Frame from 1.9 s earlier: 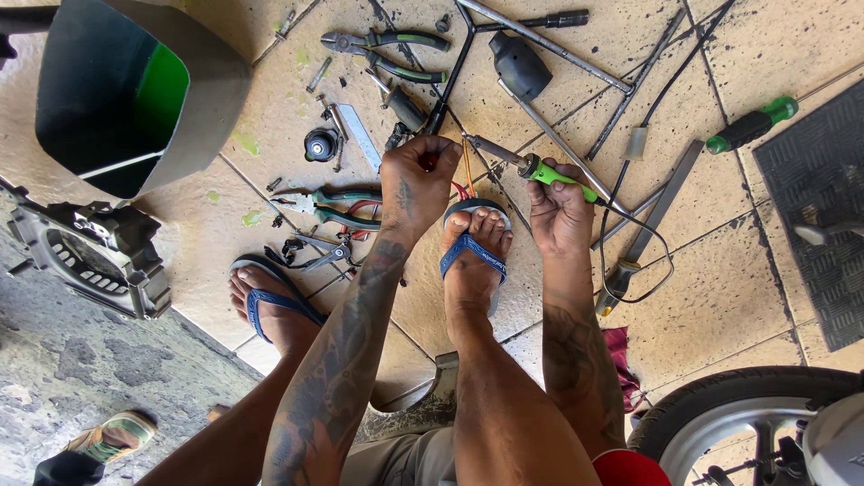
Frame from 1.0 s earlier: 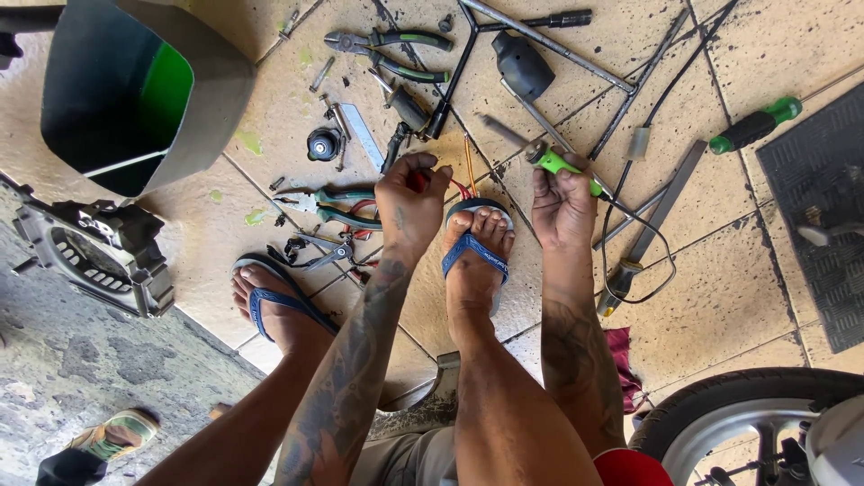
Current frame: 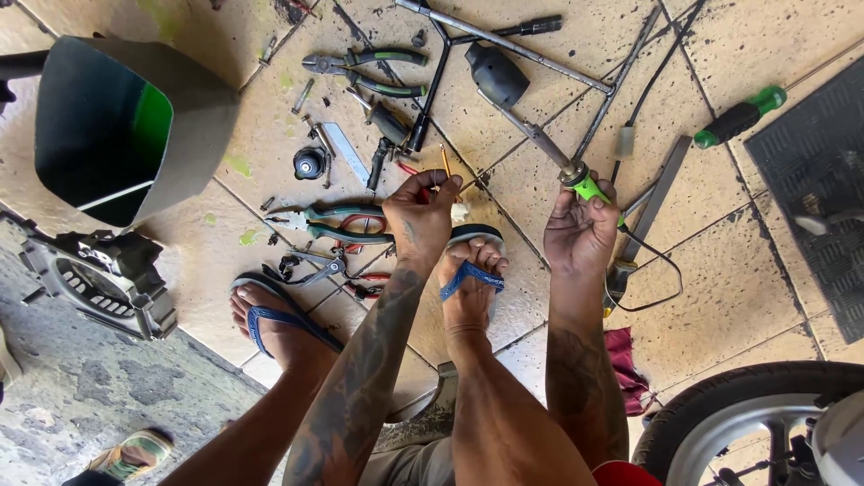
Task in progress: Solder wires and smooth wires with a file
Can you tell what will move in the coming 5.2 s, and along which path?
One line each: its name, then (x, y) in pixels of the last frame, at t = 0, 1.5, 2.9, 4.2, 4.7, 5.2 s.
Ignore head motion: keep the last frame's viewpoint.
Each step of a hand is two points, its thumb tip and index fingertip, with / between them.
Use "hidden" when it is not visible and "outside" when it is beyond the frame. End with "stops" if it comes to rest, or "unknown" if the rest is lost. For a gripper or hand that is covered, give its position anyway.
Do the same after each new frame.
green-handled soldering iron: (576, 178) (582, 185) (553, 163) (517, 154) stops
small red spool of solder wire: (427, 194) (416, 218) (411, 241) (419, 189) stops
left hand: (456, 180)/(449, 180) (434, 222)/(437, 205) (432, 221)/(441, 225) (421, 170)/(424, 179) stops
right hand: (594, 202)/(604, 189) (595, 210)/(608, 197) (567, 188)/(577, 179) (540, 159)/(542, 153) stops

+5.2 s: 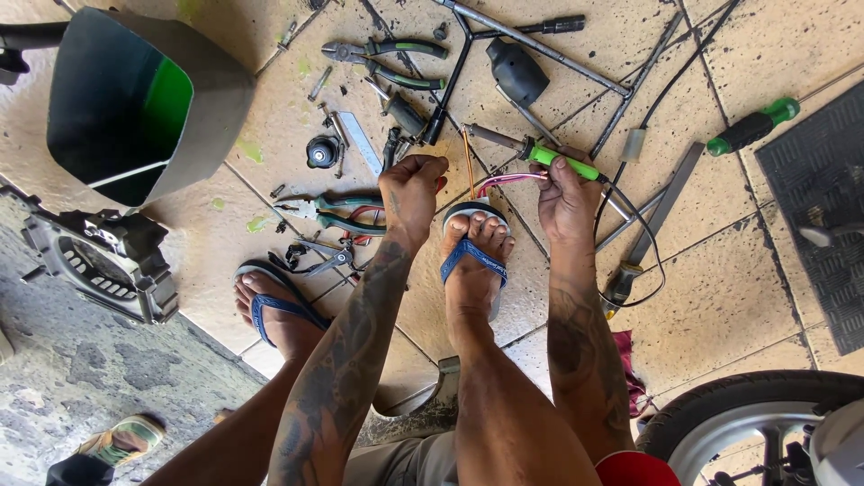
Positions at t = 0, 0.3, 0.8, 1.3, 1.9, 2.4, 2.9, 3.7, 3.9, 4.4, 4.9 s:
small red spool of solder wire: (440, 181) (441, 181) (442, 179) (446, 174) (450, 172) (452, 170) (457, 169) (459, 166) (459, 166) (457, 162) (436, 172)
left hand: (445, 159)/(448, 168) (446, 160)/(448, 166) (448, 156)/(449, 164) (451, 152)/(454, 159) (459, 150)/(459, 156) (461, 148)/(460, 153) (463, 141)/(464, 144) (462, 140)/(464, 141) (462, 137)/(465, 140) (464, 138)/(466, 140) (458, 165)/(448, 169)

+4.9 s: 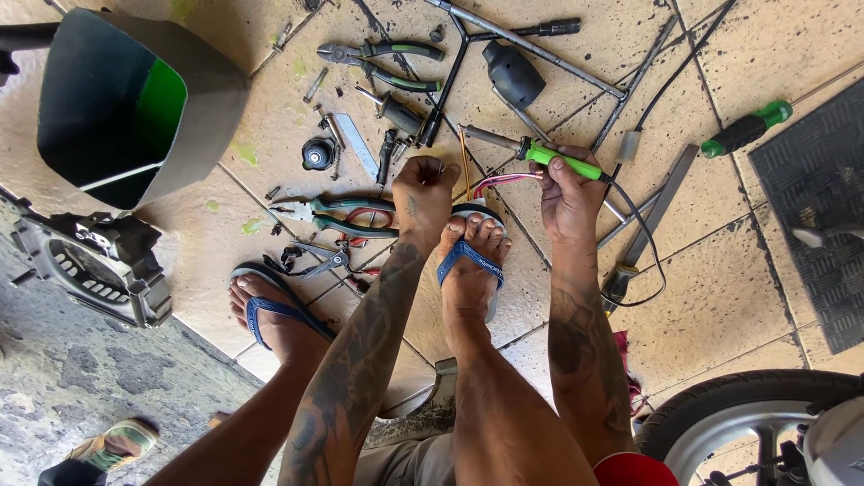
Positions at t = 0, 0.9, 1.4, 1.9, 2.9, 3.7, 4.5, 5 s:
green-handled soldering iron: (533, 151) (543, 155) (555, 157) (558, 155) (595, 170) (608, 178) (582, 164) (526, 174)
small red spool of solder wire: (431, 173) (444, 169) (451, 175) (451, 174) (451, 175) (448, 177) (444, 215) (486, 228)
left hand: (453, 166)/(443, 170) (467, 157)/(467, 156) (471, 162)/(471, 164) (471, 162)/(471, 162) (471, 158)/(468, 161) (469, 166)/(467, 165) (450, 203)/(460, 194) (516, 229)/(513, 213)
right hand: (555, 157)/(562, 151) (566, 160)/(574, 155) (581, 161)/(589, 155) (585, 160)/(591, 154) (622, 185)/(623, 180) (635, 192)/(638, 184) (605, 194)/(612, 185) (519, 211)/(554, 200)

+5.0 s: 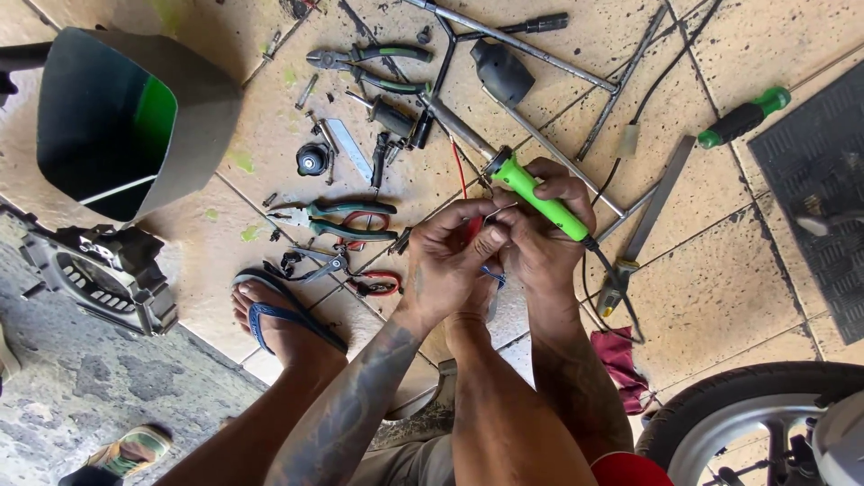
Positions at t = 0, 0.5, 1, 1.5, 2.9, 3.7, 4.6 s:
green-handled soldering iron: (510, 173) (548, 169) (538, 164) (530, 162) (531, 161) (548, 148) (523, 160)
small red spool of solder wire: (473, 228) (429, 222) (417, 184) (417, 180) (422, 173) (410, 171) (418, 173)
left hand: (503, 228)/(500, 212) (455, 211)/(462, 213) (427, 164)/(429, 169) (425, 160)/(429, 167) (429, 157)/(432, 161) (420, 161)/(427, 167) (427, 162)/(435, 165)
right hand: (504, 210)/(539, 197) (551, 188)/(574, 185) (558, 172)/(567, 166) (546, 169)/(553, 161) (546, 170)/(556, 161) (574, 170)/(585, 159) (550, 171)/(565, 159)

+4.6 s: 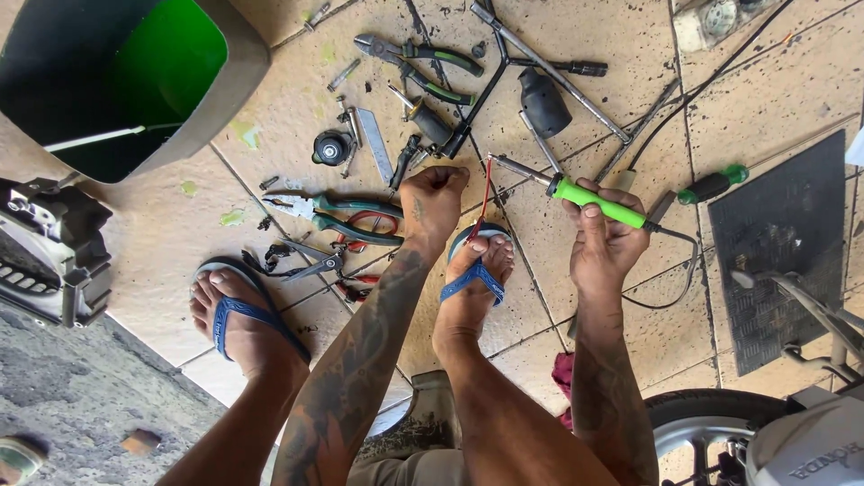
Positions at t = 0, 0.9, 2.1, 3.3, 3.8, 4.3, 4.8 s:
left hand: (460, 173)/(467, 177) (466, 171)/(470, 177) (472, 166)/(475, 172) (478, 163)/(480, 166) stops
right hand: (592, 204)/(605, 196) (589, 205)/(602, 196) (582, 201)/(597, 195) (581, 198)/(597, 191) (583, 193)/(598, 186) stops

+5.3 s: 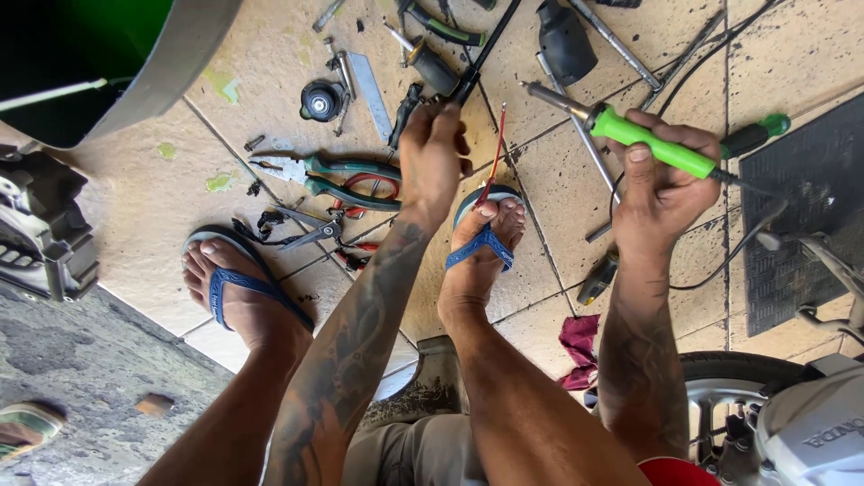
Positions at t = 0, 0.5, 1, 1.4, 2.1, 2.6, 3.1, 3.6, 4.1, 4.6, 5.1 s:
green-handled soldering iron: (606, 123) (654, 164) (651, 159) (637, 147) (613, 132) (604, 130) (604, 126) (607, 123) (608, 119) stops
small red spool of solder wire: (448, 131) (426, 141) (430, 107) (421, 145) (444, 127) (444, 128) (451, 124) (457, 119) (457, 120) (459, 115) (465, 113)
left hand: (454, 109)/(463, 120) (435, 110)/(444, 122) (467, 83)/(466, 86) (441, 146)/(447, 143) (457, 120)/(459, 116) (456, 120)/(458, 118) (461, 116)/(462, 115) (467, 116)/(468, 115) (464, 117)/(467, 114) (468, 113)/(472, 111) (475, 112)/(476, 108)
right hand: (635, 148)/(663, 131) (681, 193)/(702, 186) (677, 187)/(693, 181) (667, 170)/(682, 161) (647, 140)/(661, 130) (641, 135)/(652, 127) (641, 134)/(653, 124) (641, 130)/(654, 120) (641, 128)/(657, 117) (640, 126)/(653, 116) (638, 119)/(651, 110)

